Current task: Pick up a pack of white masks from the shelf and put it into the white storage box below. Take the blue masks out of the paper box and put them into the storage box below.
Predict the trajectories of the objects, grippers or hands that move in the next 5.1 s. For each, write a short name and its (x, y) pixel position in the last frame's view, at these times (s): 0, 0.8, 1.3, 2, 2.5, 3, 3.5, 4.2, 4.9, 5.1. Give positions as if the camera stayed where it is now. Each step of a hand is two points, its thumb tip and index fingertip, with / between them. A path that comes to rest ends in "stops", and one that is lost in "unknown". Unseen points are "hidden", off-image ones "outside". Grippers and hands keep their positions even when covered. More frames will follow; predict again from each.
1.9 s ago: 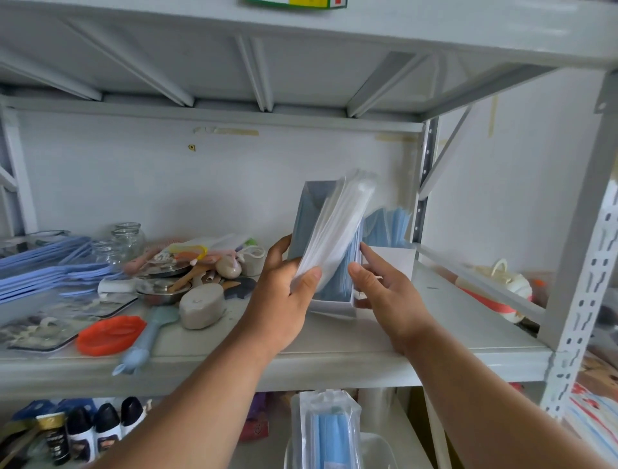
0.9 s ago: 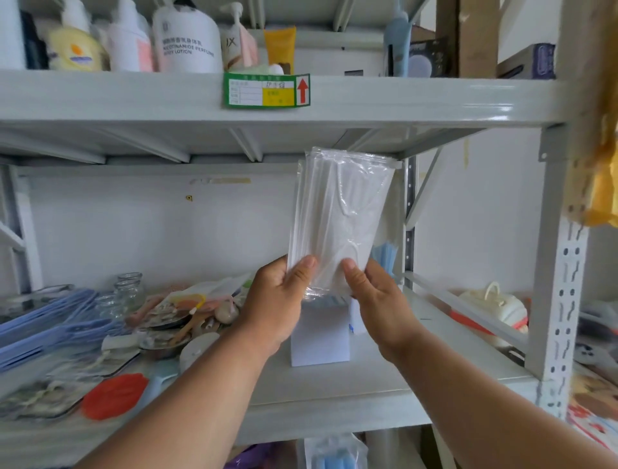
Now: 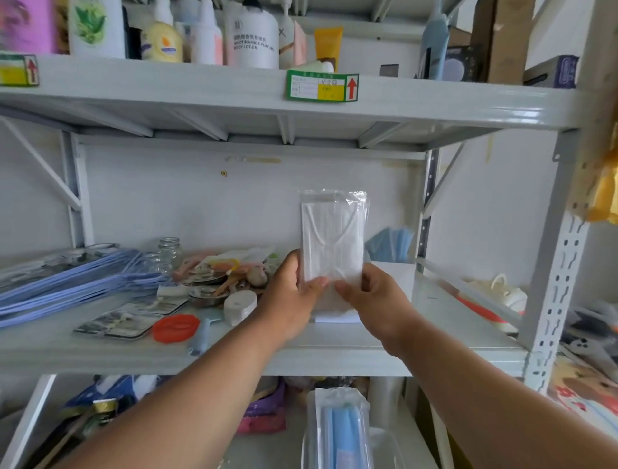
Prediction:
pack of white masks: (333, 253) (331, 348) outside (350, 416) (338, 443) (324, 436) stops
pale bluish-white paper box: (338, 317) (338, 317) (338, 317) (338, 317) (338, 317) (338, 317) (338, 317) (338, 287) (344, 265) (345, 264)
left hand: (324, 277)/(321, 260) (322, 363)/(318, 338) outside/(330, 459) (329, 424)/(326, 418) outside/(315, 467) (319, 464)/(309, 438) (317, 409)/(312, 399) (328, 270)/(322, 261) (325, 295)/(333, 282) (335, 294)/(333, 285)
right hand: (336, 278)/(335, 275) (338, 366)/(338, 359) (361, 462)/(354, 463) (358, 414)/(359, 419) (346, 464)/(352, 465) (350, 448)/(361, 445) (338, 403)/(343, 412) (349, 280)/(363, 256) (368, 267)/(381, 253) (365, 269)/(368, 255)

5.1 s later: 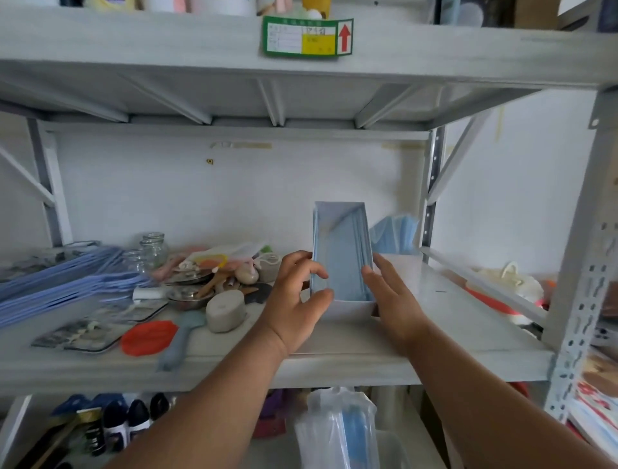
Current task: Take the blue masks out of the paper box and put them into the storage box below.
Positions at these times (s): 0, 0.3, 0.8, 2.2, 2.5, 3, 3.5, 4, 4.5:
pale bluish-white paper box: (342, 259) (331, 251) stops
small stack of blue masks: (342, 257) (331, 256) (329, 260) (333, 259) (332, 258) stops
left hand: (331, 293)/(329, 283) (338, 281)/(337, 265) (348, 295)/(330, 270) (313, 289)/(329, 257) (347, 297)/(332, 271) (348, 303)/(333, 273) (343, 303)/(328, 272) (321, 287)/(332, 257) (351, 302)/(333, 272)
right hand: (366, 263)/(369, 247) (350, 283)/(359, 246) (349, 283)/(356, 243) (357, 278)/(359, 244) stops

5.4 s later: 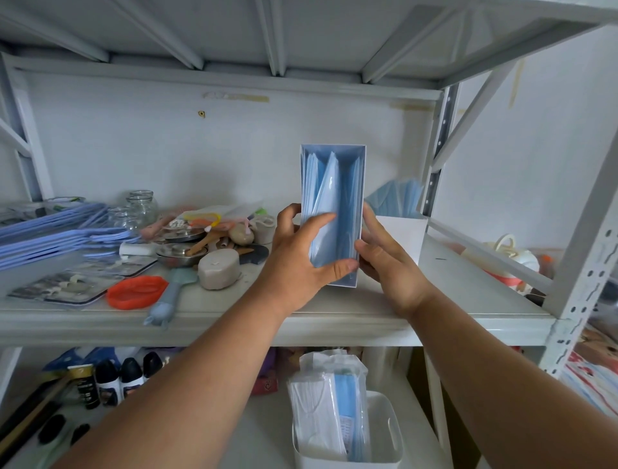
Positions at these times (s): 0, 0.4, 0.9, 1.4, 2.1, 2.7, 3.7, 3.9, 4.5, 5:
pale bluish-white paper box: (332, 216) (331, 216) (330, 216) (332, 215) (331, 216) (335, 213) (325, 242) (326, 240) (314, 231) (314, 231)
fanned bunch of wrapped blue masks: (395, 198) (395, 198) (395, 198) (395, 198) (395, 198) (395, 198) (395, 198) (395, 198) (400, 197) (407, 196)
left hand: (353, 264)/(333, 215) (351, 264)/(335, 221) (323, 253)/(328, 209) (349, 261)/(331, 220) (325, 255)/(334, 206) (344, 247)/(311, 188) (323, 242)/(308, 214) (326, 242)/(310, 213) (394, 219)/(378, 221) (391, 231)/(372, 230)
right hand: (354, 241)/(357, 204) (351, 239)/(356, 202) (349, 239)/(356, 201) (351, 241)/(357, 201) (348, 239)/(355, 202) (366, 228)/(355, 211) (356, 251)/(351, 239) (374, 240)/(368, 232) (422, 224)/(420, 215) (424, 219)/(429, 226)

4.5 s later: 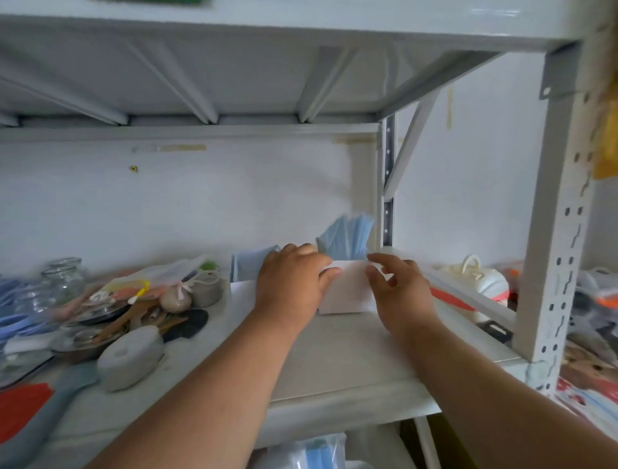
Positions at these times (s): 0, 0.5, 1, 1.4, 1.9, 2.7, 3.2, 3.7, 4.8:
fanned bunch of wrapped blue masks: (345, 238) (351, 237) (354, 241) (360, 246) (352, 245) (355, 245) (357, 245) (357, 246) (351, 249)
left hand: (338, 266)/(323, 268) (337, 279)/(316, 280) (350, 290)/(312, 305) (352, 301)/(331, 268) (356, 293)/(326, 246) (348, 293)/(318, 239) (314, 281)/(331, 250) (350, 293)/(325, 240) (343, 298)/(312, 223)
right hand: (371, 266)/(369, 255) (371, 261)/(378, 268) (369, 258)/(381, 248) (370, 268)/(361, 254) (352, 274)/(353, 250) (360, 264)/(373, 239) (361, 265)/(372, 241) (364, 269)/(365, 251) (352, 271)/(363, 245)

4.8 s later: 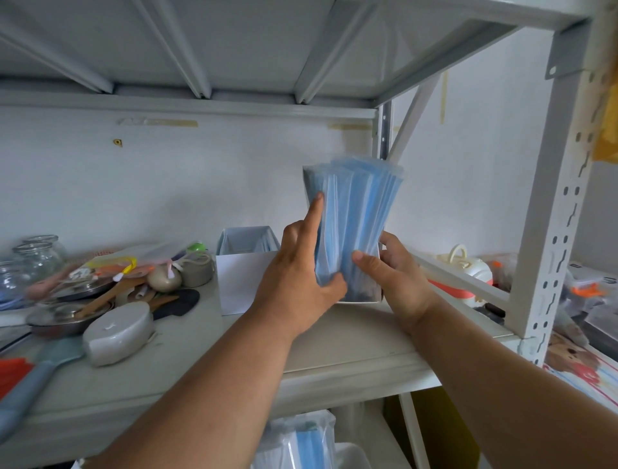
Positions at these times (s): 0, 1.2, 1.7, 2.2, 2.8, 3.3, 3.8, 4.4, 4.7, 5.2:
fanned bunch of wrapped blue masks: (351, 226) (354, 226) (352, 226) (352, 227) (352, 222) (352, 223) (354, 223) (353, 224) (345, 221) (338, 220)
left hand: (344, 274)/(317, 195) (326, 269)/(323, 201) (351, 273)/(331, 226) (333, 262)/(326, 218) (349, 274)/(332, 225) (342, 265)/(333, 224) (335, 264)/(334, 218) (323, 263)/(342, 230) (356, 277)/(333, 236) (356, 275)/(330, 232)
right hand: (355, 246)/(362, 225) (357, 245)/(358, 231) (360, 251)/(354, 239) (358, 246)/(355, 235) (359, 248)/(356, 236) (361, 248)/(355, 236) (361, 249)/(358, 240) (359, 245)/(355, 238) (366, 241)/(349, 235) (361, 243)/(354, 233)

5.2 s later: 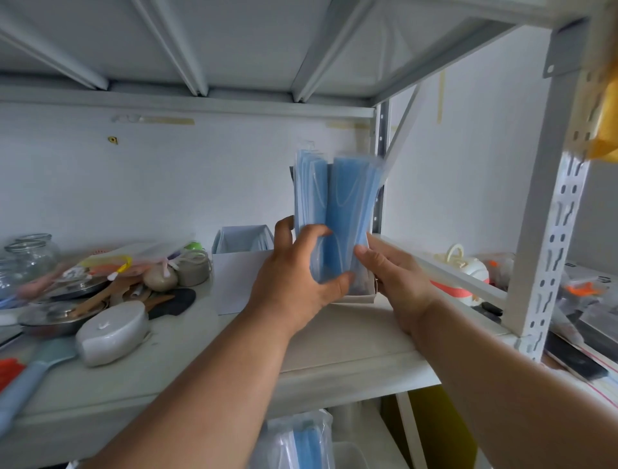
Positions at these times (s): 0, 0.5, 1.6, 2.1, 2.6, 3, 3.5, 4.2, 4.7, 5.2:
left hand: (354, 273)/(328, 231) (318, 256)/(314, 195) (331, 263)/(339, 218) (350, 269)/(331, 229) (355, 273)/(329, 226) (353, 270)/(326, 226) (341, 256)/(329, 223) (332, 251)/(324, 215) (325, 250)/(337, 201) (353, 269)/(335, 228)

